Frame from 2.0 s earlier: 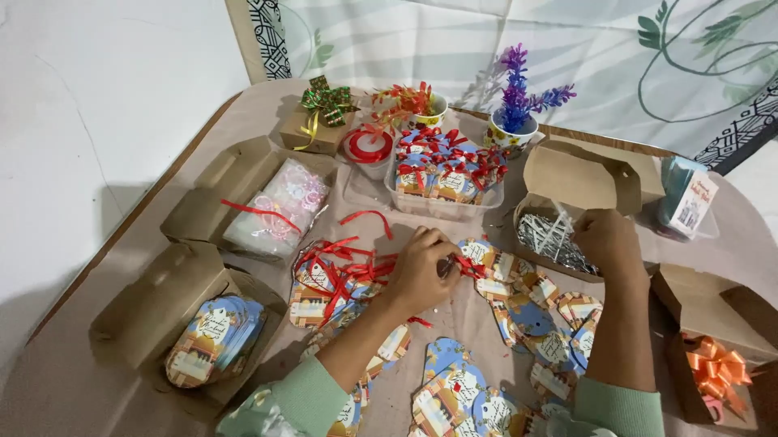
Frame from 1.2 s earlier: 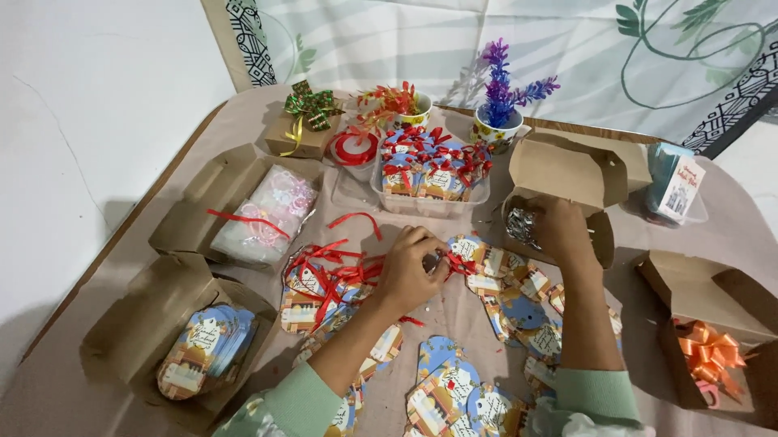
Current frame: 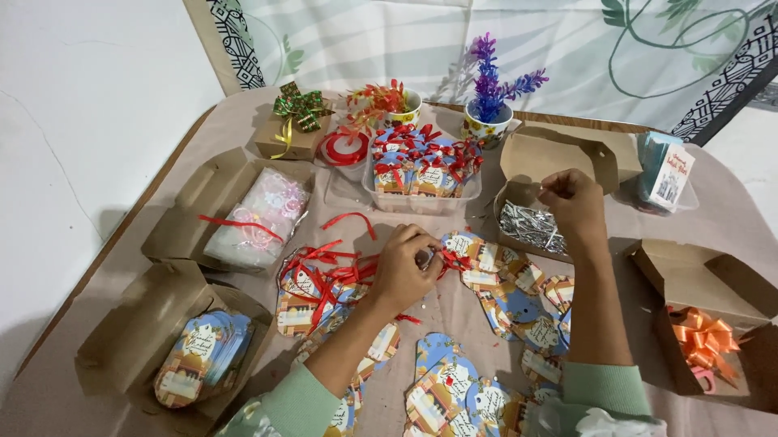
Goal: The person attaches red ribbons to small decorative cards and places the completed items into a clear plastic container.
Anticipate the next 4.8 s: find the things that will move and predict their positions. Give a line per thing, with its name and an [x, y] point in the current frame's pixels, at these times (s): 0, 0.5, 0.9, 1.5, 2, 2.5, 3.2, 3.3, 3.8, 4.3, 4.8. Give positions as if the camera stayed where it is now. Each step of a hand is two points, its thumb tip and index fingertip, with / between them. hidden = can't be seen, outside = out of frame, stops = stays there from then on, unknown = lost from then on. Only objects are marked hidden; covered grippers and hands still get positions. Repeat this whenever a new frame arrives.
silver twist tie: [532, 186] [526, 186] [443, 214] [421, 225] [437, 215] [425, 219] [434, 202] [442, 196] [428, 215] [469, 174] [468, 174]
left hand: [438, 257]/[439, 251] [437, 251]/[440, 247] [439, 235]/[433, 225] [416, 222]/[419, 224] [426, 234]/[430, 243] [425, 234]/[426, 241] [439, 241]/[442, 248] [435, 239]/[439, 246] [426, 231]/[429, 233] [438, 253]/[427, 253] [436, 254]/[429, 252]
right hand: [538, 194]/[539, 188] [533, 193]/[537, 182] [455, 210]/[450, 208] [425, 227]/[419, 226] [446, 199]/[444, 198] [431, 209]/[426, 209] [439, 195]/[433, 197] [445, 192]/[438, 195] [430, 206]/[425, 210] [464, 182]/[458, 185] [464, 186]/[457, 190]

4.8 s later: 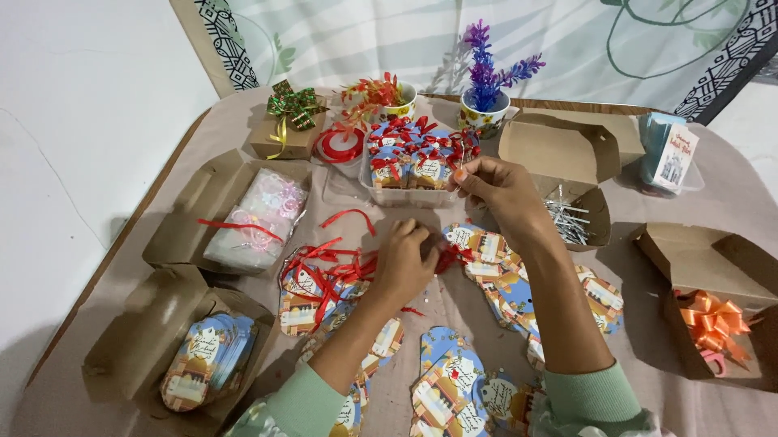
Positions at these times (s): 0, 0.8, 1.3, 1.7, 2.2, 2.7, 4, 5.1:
silver twist tie: [462, 166] [443, 179] [419, 195] [422, 190] [414, 193] [401, 189] [421, 197] [431, 206]
small red ribbon bow: hidden [414, 216] [416, 206] [419, 198] [414, 194] [401, 193] [425, 209] [433, 219]
left hand: [434, 249]/[427, 247] [412, 210]/[416, 204] [411, 202]/[417, 185] [418, 190]/[407, 156] [413, 196]/[401, 175] [400, 193]/[391, 174] [425, 214]/[410, 166] [426, 223]/[413, 170]
right hand: [458, 179]/[451, 183] [446, 193]/[441, 195] [423, 207]/[416, 201] [432, 197]/[426, 198] [426, 196]/[421, 193] [411, 205]/[410, 196] [428, 214]/[421, 201] [436, 189]/[429, 201]

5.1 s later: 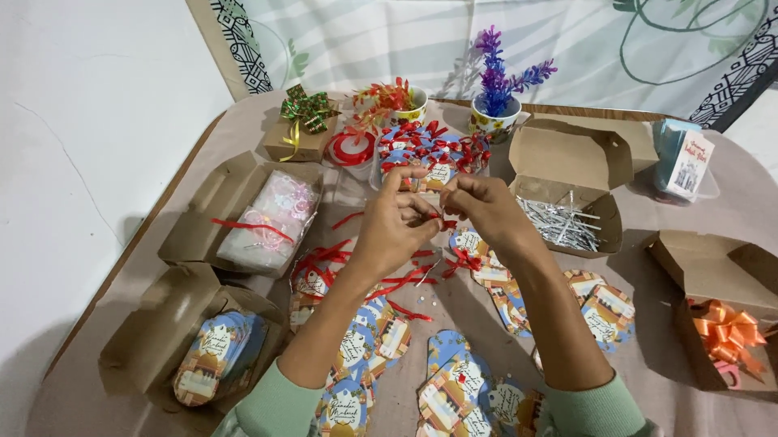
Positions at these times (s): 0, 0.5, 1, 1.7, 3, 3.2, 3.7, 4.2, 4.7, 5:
silver twist tie: [440, 209] [436, 208] [436, 203] [427, 197] [422, 198] [421, 197] [423, 194] [429, 191] stops
small red ribbon bow: [442, 221] [441, 216] [438, 209] [431, 209] [428, 210] [429, 211] [434, 215] [434, 211] stops
left hand: [435, 225]/[423, 173] [432, 218]/[417, 169] [427, 212]/[417, 163] [420, 210]/[411, 171] [422, 211]/[403, 169] [424, 211]/[406, 169] [427, 218]/[411, 173] [424, 214]/[412, 172] [425, 211]/[421, 182] [430, 208]/[429, 190]
right hand: [446, 192]/[438, 204] [433, 197]/[428, 206] [438, 191]/[432, 196] [430, 189]/[428, 191] [424, 187]/[421, 188] [422, 188]/[419, 190] [428, 187]/[426, 191] [425, 196]/[426, 199] [428, 193]/[429, 196] [430, 190]/[428, 196]

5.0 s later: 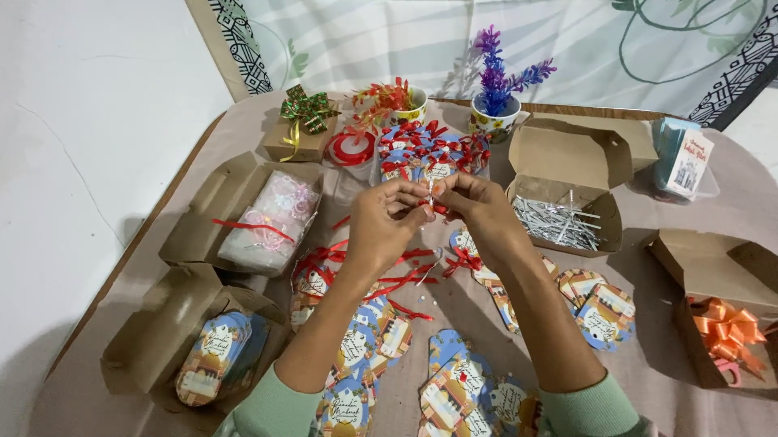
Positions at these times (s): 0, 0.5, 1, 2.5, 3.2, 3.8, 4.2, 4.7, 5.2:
silver twist tie: [430, 189] [431, 192] [426, 191] [433, 191] [431, 190] [434, 191] [467, 168] stops
small red ribbon bow: [435, 208] [435, 205] [431, 206] [436, 212] [436, 211] [435, 201] [461, 187] stops
blue and tan decorative card: [466, 244] [466, 244] [466, 244] [466, 244] [466, 244] [466, 244] [466, 244] [466, 244] [482, 236]
left hand: [430, 207]/[429, 190] [430, 204]/[425, 189] [425, 203]/[425, 193] [430, 216]/[420, 203] [426, 212]/[413, 203] [433, 210]/[423, 188] [447, 240]/[442, 230] [476, 252]/[453, 234] [474, 245]/[469, 220]
right hand: [430, 190]/[428, 195] [434, 189]/[430, 192] [430, 188]/[428, 190] [432, 195]/[428, 201] [429, 196]/[424, 200] [442, 187]/[435, 193] [469, 175]/[461, 181] [467, 175]/[460, 179] [463, 177]/[454, 180]

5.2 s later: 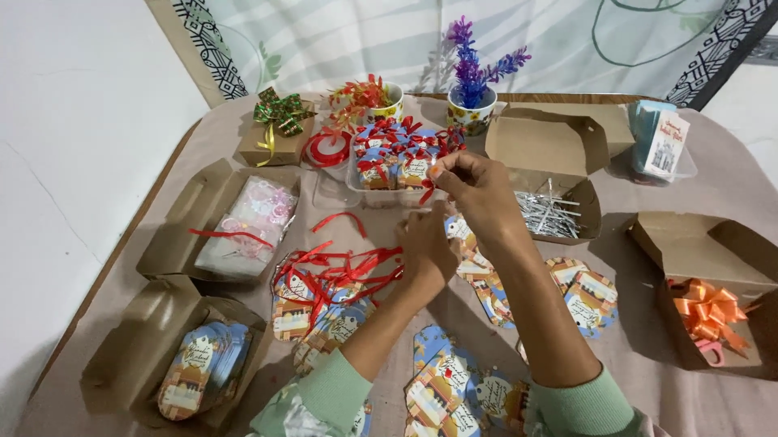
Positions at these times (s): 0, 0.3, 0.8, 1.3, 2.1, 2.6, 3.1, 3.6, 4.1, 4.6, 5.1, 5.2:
silver twist tie: [434, 164] [437, 165] hidden hidden hidden hidden hidden [408, 174] [404, 176] [406, 163] stops
small red ribbon bow: [429, 185] [433, 180] [413, 191] [413, 199] [413, 200] [413, 199] [415, 199] [410, 191] [407, 185] [409, 183] stops
blue and tan decorative card: [459, 232] [461, 222] [406, 183] [400, 183] [401, 183] [399, 184] [400, 185] [401, 190] [393, 194] [398, 202] [403, 208] [404, 208]
left hand: [456, 241]/[449, 215] [451, 221]/[458, 201] [401, 170]/[392, 152] [405, 180]/[400, 163] [405, 182]/[400, 165] [401, 182]/[399, 166] [399, 181]/[401, 166] [400, 184]/[402, 167] [391, 178]/[398, 163] [393, 179]/[402, 164] [403, 183]/[410, 170] [406, 186]/[409, 165]
right hand: [435, 173]/[427, 177] [437, 167]/[430, 170] [405, 177]/[401, 186] [408, 180]/[400, 181] [410, 183]/[403, 179] [408, 181]/[400, 176] [406, 183]/[402, 182] [414, 183]/[406, 172] [413, 193]/[404, 167] [418, 190]/[408, 170] [416, 187]/[414, 165] [419, 186]/[416, 164]

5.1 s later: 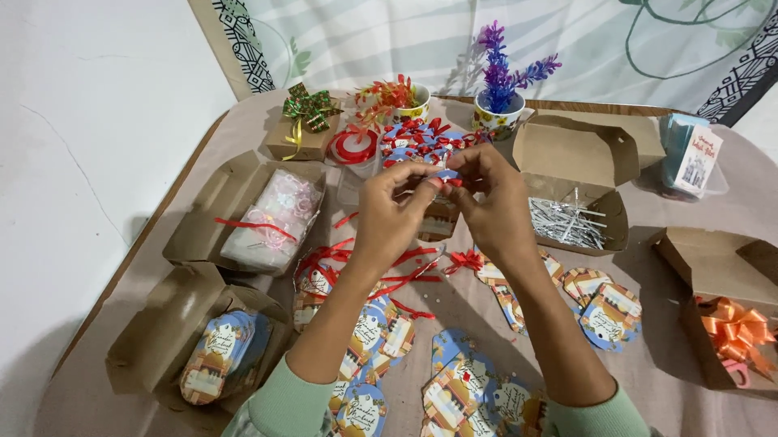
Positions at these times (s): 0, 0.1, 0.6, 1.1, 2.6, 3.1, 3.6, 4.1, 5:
small red ribbon bow: [447, 183] [446, 183] [449, 184] [452, 185] [448, 181] [440, 179] [434, 179] [425, 181] [427, 177]
left hand: [435, 184]/[444, 172] [439, 187]/[443, 167] [437, 191]/[439, 170] [437, 189]/[438, 169] [441, 190]/[436, 174] [431, 179]/[428, 174] [432, 182]/[427, 177] [426, 183]/[427, 187] [428, 182]/[421, 173]
right hand: [446, 189]/[447, 167] [449, 188]/[448, 166] [445, 190]/[439, 168] [447, 189]/[442, 169] [444, 190]/[436, 188] [431, 195]/[428, 187] [426, 201]/[423, 191] [425, 201]/[424, 202] [436, 190]/[437, 190]

